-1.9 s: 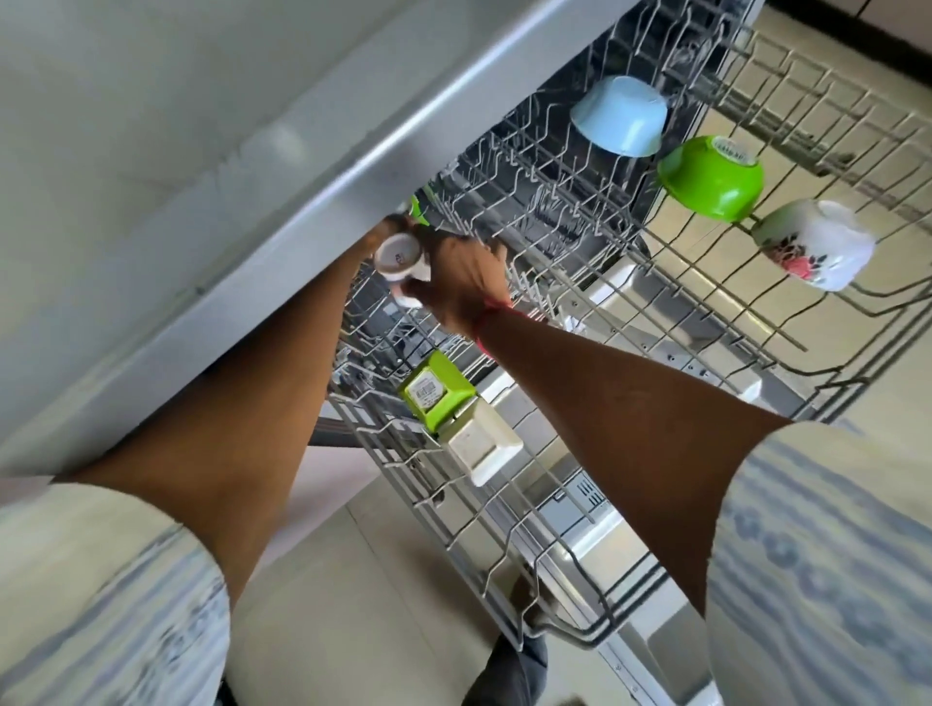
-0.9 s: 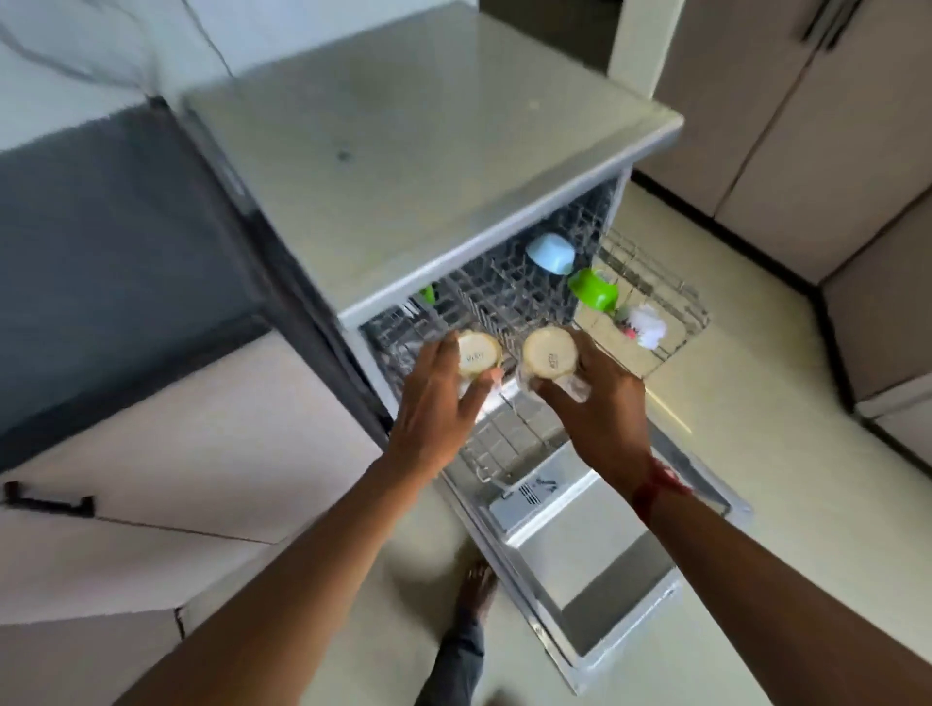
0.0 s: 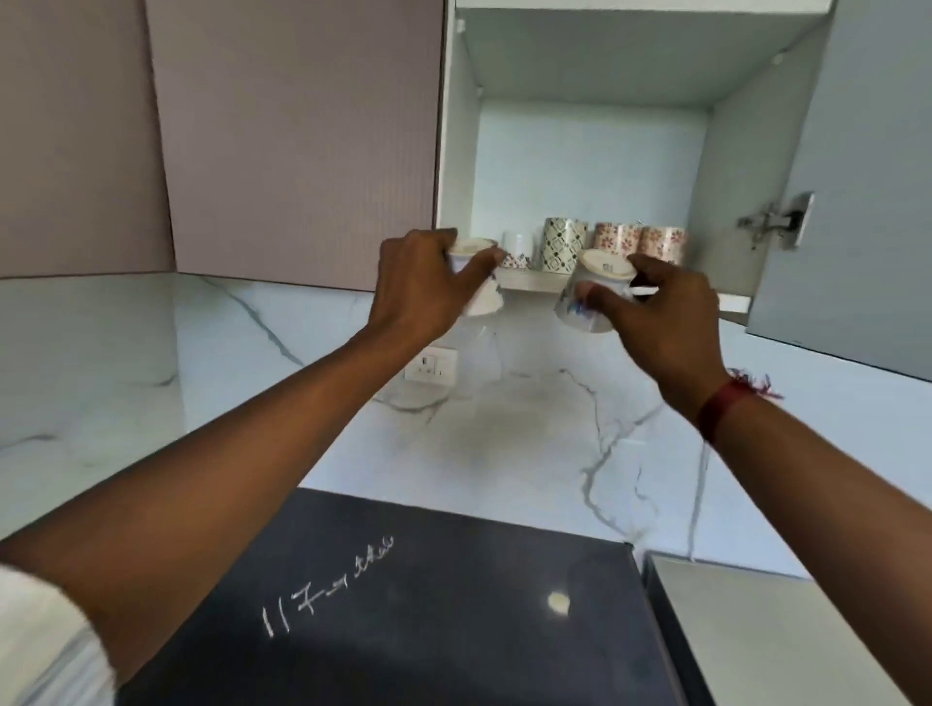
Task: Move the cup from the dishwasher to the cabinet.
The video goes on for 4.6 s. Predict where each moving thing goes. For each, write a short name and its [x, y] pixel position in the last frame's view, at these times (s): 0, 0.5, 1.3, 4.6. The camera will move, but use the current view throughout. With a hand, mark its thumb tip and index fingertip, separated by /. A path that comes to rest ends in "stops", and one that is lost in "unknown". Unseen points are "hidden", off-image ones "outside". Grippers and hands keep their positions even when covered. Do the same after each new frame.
small white cup with blue print: [594, 290] [684, 252] [664, 263] hidden
small white cup: [476, 275] [601, 250] [631, 263] hidden
left hand: [498, 246]/[462, 278] [626, 216]/[585, 228] [654, 255]/[614, 241] unknown
right hand: [580, 285]/[598, 263] [668, 245]/[694, 249] [651, 266]/[684, 260] unknown

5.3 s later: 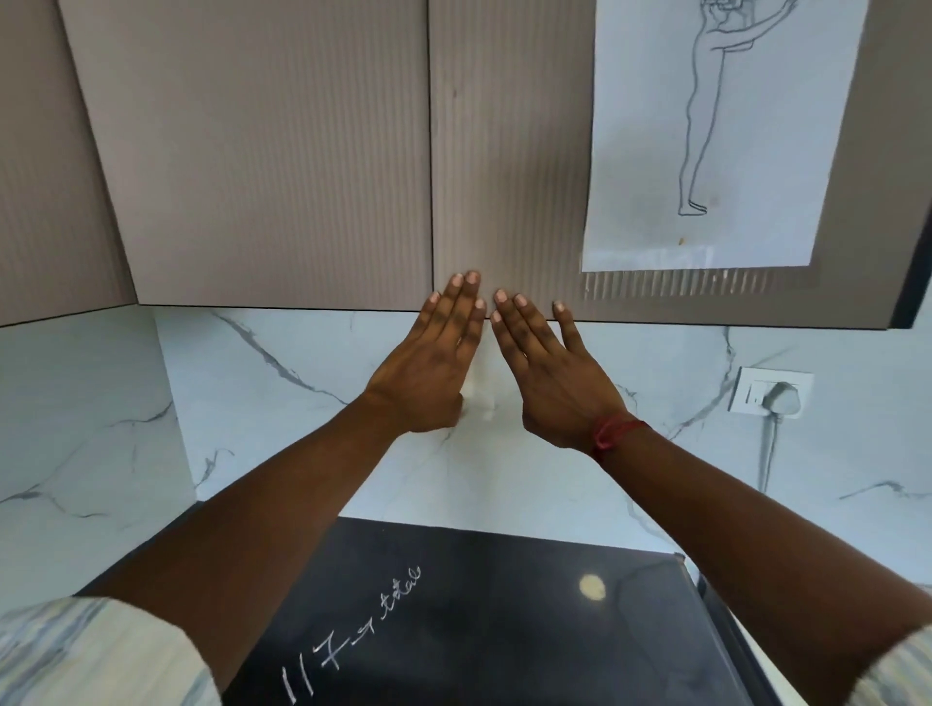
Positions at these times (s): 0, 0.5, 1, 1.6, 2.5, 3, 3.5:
plain ribbed cabinet door: [265, 153] [265, 153] [265, 153] [265, 153] [299, 171] [287, 152] [296, 142]

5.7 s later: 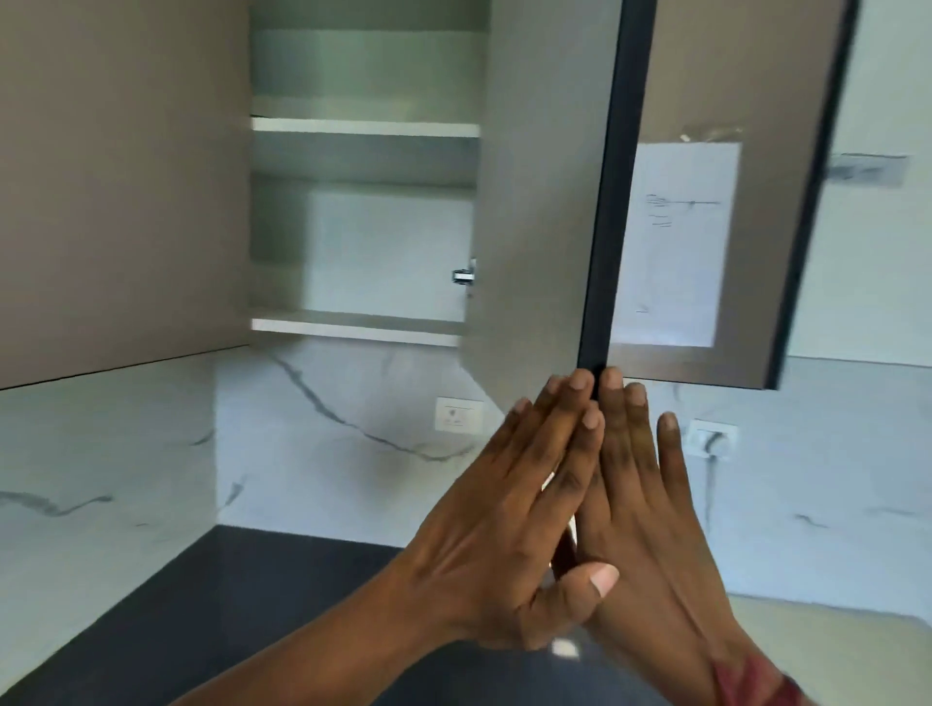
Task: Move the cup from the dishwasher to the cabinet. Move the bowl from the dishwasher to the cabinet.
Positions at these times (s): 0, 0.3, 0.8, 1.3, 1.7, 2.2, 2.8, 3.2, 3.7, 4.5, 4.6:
plain ribbed cabinet door: [542, 197] [570, 258] stops
green square bowl: hidden hidden outside outside outside outside outside outside [402, 501] [385, 313] [393, 316]
cream square bowl: hidden hidden outside outside outside outside outside outside [457, 554] hidden hidden
left hand: [607, 540]/[590, 398] [712, 623]/[699, 456] outside outside outside outside outside outside [397, 540]/[393, 453] [380, 323]/[383, 296] [391, 322]/[392, 300]

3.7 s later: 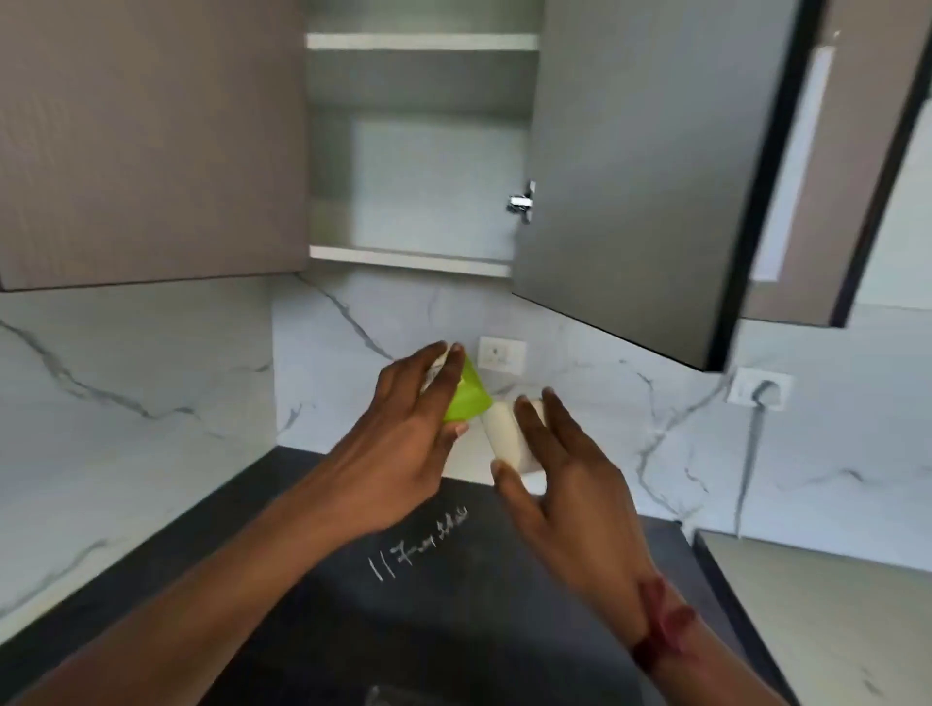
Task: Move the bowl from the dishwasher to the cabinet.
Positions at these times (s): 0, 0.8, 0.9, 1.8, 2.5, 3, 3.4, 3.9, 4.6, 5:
green square bowl: [463, 389] [430, 242] [437, 245] [451, 251] stops
cream square bowl: [514, 434] hidden hidden [485, 256] stops
left hand: [459, 421]/[456, 345] [426, 250]/[428, 224] [436, 251]/[437, 230] [430, 273]/[429, 240] outside outside outside outside outside outside/[672, 667]
right hand: [497, 461]/[517, 397] [459, 251]/[470, 255] [459, 248]/[471, 255] [454, 338]/[463, 286] outside outside outside outside outside outside

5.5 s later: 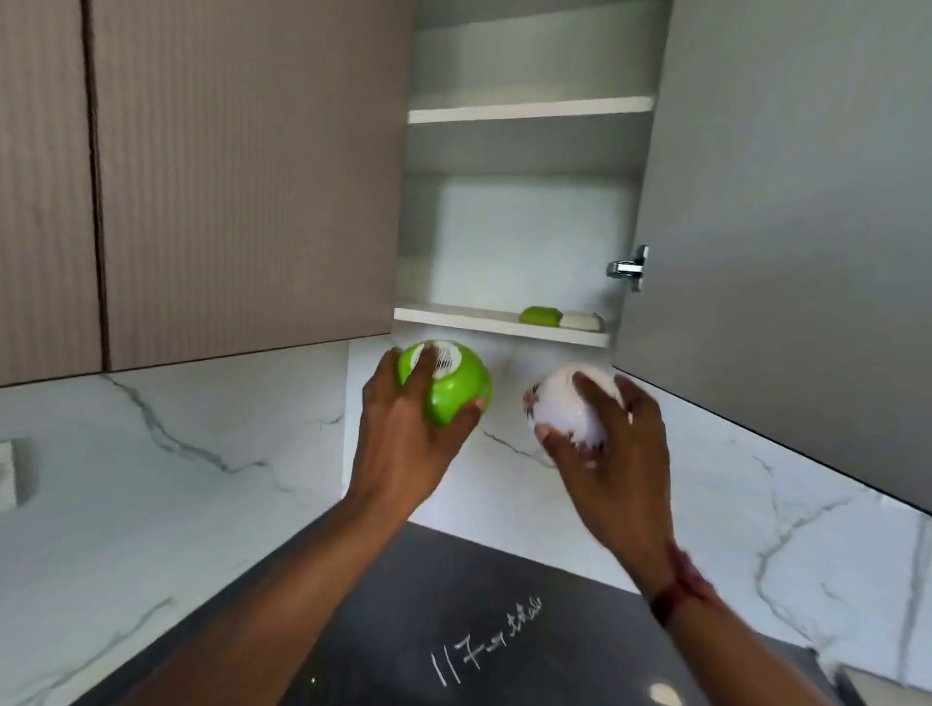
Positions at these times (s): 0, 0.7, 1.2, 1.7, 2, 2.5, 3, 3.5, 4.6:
green round bowl: [446, 380] [521, 274] [532, 305] stops
white floral bowl: [574, 408] [555, 278] [582, 311] stops
left hand: [474, 402]/[428, 353] [541, 277]/[514, 280] [548, 303]/[532, 299] [533, 263]/[526, 241] [525, 318]/[519, 277] outside/[802, 665] unknown
right hand: [542, 431]/[578, 380] [550, 279]/[565, 277] [560, 313]/[580, 309] [547, 275]/[564, 251] [539, 318]/[560, 278] outside/[877, 692] unknown

